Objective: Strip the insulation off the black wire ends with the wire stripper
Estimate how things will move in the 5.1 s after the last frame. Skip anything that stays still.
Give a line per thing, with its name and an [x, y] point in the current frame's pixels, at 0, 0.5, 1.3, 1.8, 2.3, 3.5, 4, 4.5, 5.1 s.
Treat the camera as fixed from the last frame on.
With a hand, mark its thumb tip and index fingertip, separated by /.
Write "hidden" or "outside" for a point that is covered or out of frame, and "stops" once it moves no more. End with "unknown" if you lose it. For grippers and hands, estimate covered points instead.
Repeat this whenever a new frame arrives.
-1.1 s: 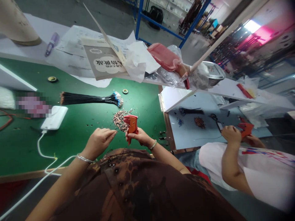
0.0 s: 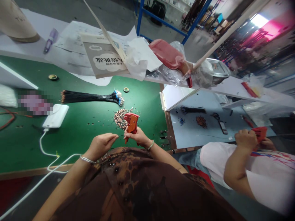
red and orange wire stripper: [132, 125] [131, 127] [128, 140] [128, 140] [129, 140] [129, 130] stops
short black wire piece: [119, 135] [117, 140] [115, 137] hidden hidden [114, 131] [121, 132] hidden hidden
left hand: [117, 138]/[118, 140] [115, 142]/[116, 144] [113, 140]/[115, 138] [112, 152]/[116, 150] [103, 154]/[105, 154] [114, 134]/[113, 135] [120, 135]/[119, 136] [126, 135]/[124, 137] [126, 134]/[125, 137]
right hand: [125, 135]/[126, 131] [123, 138]/[126, 134] [126, 139]/[127, 136] [121, 149]/[125, 151] [134, 134]/[133, 139] [129, 143]/[124, 135] [127, 144]/[125, 134] [127, 142]/[126, 135] [126, 138]/[128, 136]

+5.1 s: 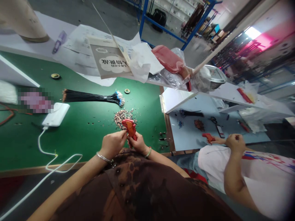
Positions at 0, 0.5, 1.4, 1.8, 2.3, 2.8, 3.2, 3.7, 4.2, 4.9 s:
red and orange wire stripper: [130, 128] [136, 130] [132, 131] [132, 130] [131, 129] [134, 130] [132, 130] [128, 140] stops
short black wire piece: hidden [110, 130] [121, 128] [121, 128] [118, 128] [118, 128] [119, 128] [114, 132] [119, 138] [111, 144]
left hand: [127, 134]/[125, 137] [107, 132]/[110, 131] [119, 131]/[121, 131] [121, 131]/[122, 132] [116, 129]/[117, 132] [115, 129]/[116, 130] [117, 129]/[118, 130] [113, 134]/[114, 135] [118, 140]/[118, 141] [108, 146]/[108, 148]
right hand: [126, 137]/[129, 137] [135, 136]/[132, 130] [131, 140]/[130, 141] [129, 139]/[131, 140] [127, 137]/[128, 137] [134, 140]/[130, 138] [133, 140]/[128, 138] [131, 143]/[130, 140] [122, 137]/[122, 140] [134, 133]/[135, 129]

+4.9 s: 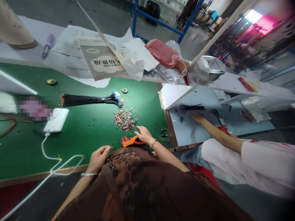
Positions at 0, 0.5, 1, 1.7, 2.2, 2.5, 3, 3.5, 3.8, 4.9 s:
red and orange wire stripper: [130, 142] [131, 142] [139, 136] [152, 133] [145, 133] [128, 133] [134, 139] [138, 136] [136, 137] [134, 133]
short black wire piece: [113, 145] hidden hidden hidden [91, 156] [97, 141] [117, 139] [124, 135] [125, 134] [121, 131]
left hand: [109, 148]/[110, 149] [109, 151]/[109, 154] [105, 169]/[103, 172] [114, 163]/[112, 168] [88, 159]/[90, 160] [94, 146]/[96, 145] [116, 142]/[116, 142] [123, 137]/[122, 137] [124, 136]/[124, 136] [122, 134]/[121, 135]
right hand: [135, 133]/[136, 128] [137, 144]/[137, 136] [141, 144]/[143, 138] [148, 140]/[149, 136] [141, 144]/[143, 135] [128, 145]/[129, 138] [137, 151]/[132, 145] [141, 149]/[133, 144] [140, 149]/[132, 145] [136, 142]/[133, 146]

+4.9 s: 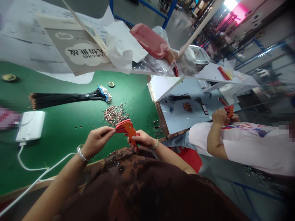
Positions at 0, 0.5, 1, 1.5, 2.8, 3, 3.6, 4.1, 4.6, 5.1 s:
red and orange wire stripper: [129, 130] [129, 129] [132, 126] [131, 128] [131, 137] stops
short black wire piece: [116, 130] [116, 130] [114, 128] [117, 128] [115, 144] [117, 144] [117, 143] [121, 137] [122, 137] [114, 138]
left hand: [117, 133]/[116, 133] [117, 133]/[117, 133] [112, 132]/[113, 130] [114, 132]/[115, 130] [114, 146]/[115, 146] [117, 145]/[116, 146] [116, 144]/[116, 145] [120, 139]/[120, 138] [122, 139]/[122, 139] [111, 139]/[112, 139]

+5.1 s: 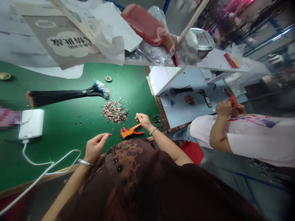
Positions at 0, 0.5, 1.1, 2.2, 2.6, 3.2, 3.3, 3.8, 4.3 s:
red and orange wire stripper: [129, 132] [130, 131] [127, 121] stops
short black wire piece: [112, 134] [114, 132] [118, 124] [123, 124] [124, 124] [115, 122] stops
left hand: [109, 136]/[110, 135] [111, 134]/[112, 134] [116, 128]/[118, 126] [123, 131]/[123, 130] [123, 129]/[125, 127] [112, 125]/[115, 125] stops
right hand: [136, 114]/[135, 117] [137, 135]/[135, 128] [129, 136]/[124, 129] [125, 133]/[127, 130] [125, 131]/[127, 130] [131, 133]/[127, 131] [131, 134]/[126, 132] [130, 134]/[125, 132] [128, 133]/[126, 133]

